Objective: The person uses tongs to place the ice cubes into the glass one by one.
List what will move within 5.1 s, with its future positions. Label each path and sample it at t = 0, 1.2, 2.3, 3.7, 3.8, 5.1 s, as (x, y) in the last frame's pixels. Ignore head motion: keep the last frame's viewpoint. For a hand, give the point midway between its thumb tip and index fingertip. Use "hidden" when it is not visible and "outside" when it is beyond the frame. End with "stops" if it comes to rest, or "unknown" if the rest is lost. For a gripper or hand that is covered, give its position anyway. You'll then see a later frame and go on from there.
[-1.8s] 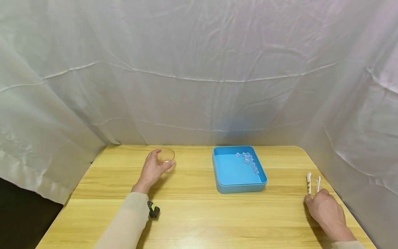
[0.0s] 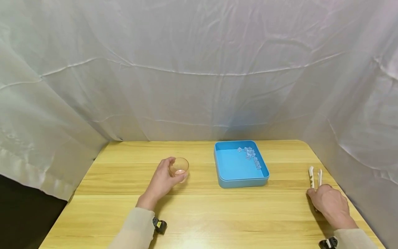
small clear orange glass: (180, 169) (192, 182) (205, 189) (208, 193) (208, 193) (215, 195)
white-tipped metal tongs: (316, 187) (316, 187) (315, 186) (318, 182) (318, 182) (290, 166)
left hand: (182, 166) (194, 180) (207, 188) (210, 191) (210, 191) (217, 194)
right hand: (316, 195) (317, 195) (318, 195) (323, 188) (322, 188) (296, 174)

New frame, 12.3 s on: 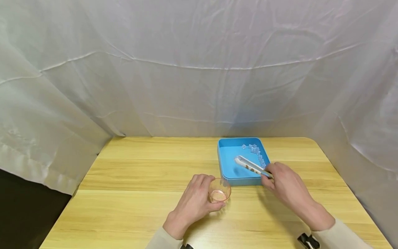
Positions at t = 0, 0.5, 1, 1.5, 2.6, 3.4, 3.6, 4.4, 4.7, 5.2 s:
white-tipped metal tongs: (256, 169) (245, 186) (243, 194) (243, 193) (243, 193) (243, 194) (243, 195) (256, 172) (262, 162) (268, 164)
clear ice cube: (237, 160) (222, 179) (219, 185) (219, 185) (219, 185) (215, 195) stops
right hand: (266, 177) (258, 193) (254, 200) (254, 200) (254, 200) (254, 200) (254, 200) (266, 180) (272, 170) (277, 174)

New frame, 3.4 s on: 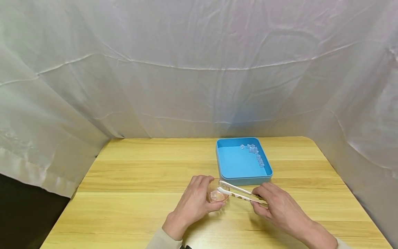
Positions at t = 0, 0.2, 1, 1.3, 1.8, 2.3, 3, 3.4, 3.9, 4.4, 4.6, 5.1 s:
white-tipped metal tongs: (242, 194) (242, 194) (254, 172) (260, 162) (266, 164) (263, 164) (260, 167) (261, 165) (256, 170) stops
right hand: (253, 200) (252, 200) (265, 179) (270, 169) (275, 173) (271, 173) (269, 174) (270, 173) (265, 175) stops

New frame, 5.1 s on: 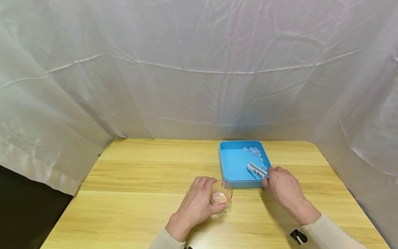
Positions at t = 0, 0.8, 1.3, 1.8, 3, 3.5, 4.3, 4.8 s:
white-tipped metal tongs: (262, 173) (263, 173) (263, 174) (260, 172) (243, 195) stops
clear ice cube: (249, 166) (250, 166) (252, 168) (245, 163) (221, 185) stops
right hand: (270, 180) (272, 181) (273, 182) (270, 181) (253, 200) stops

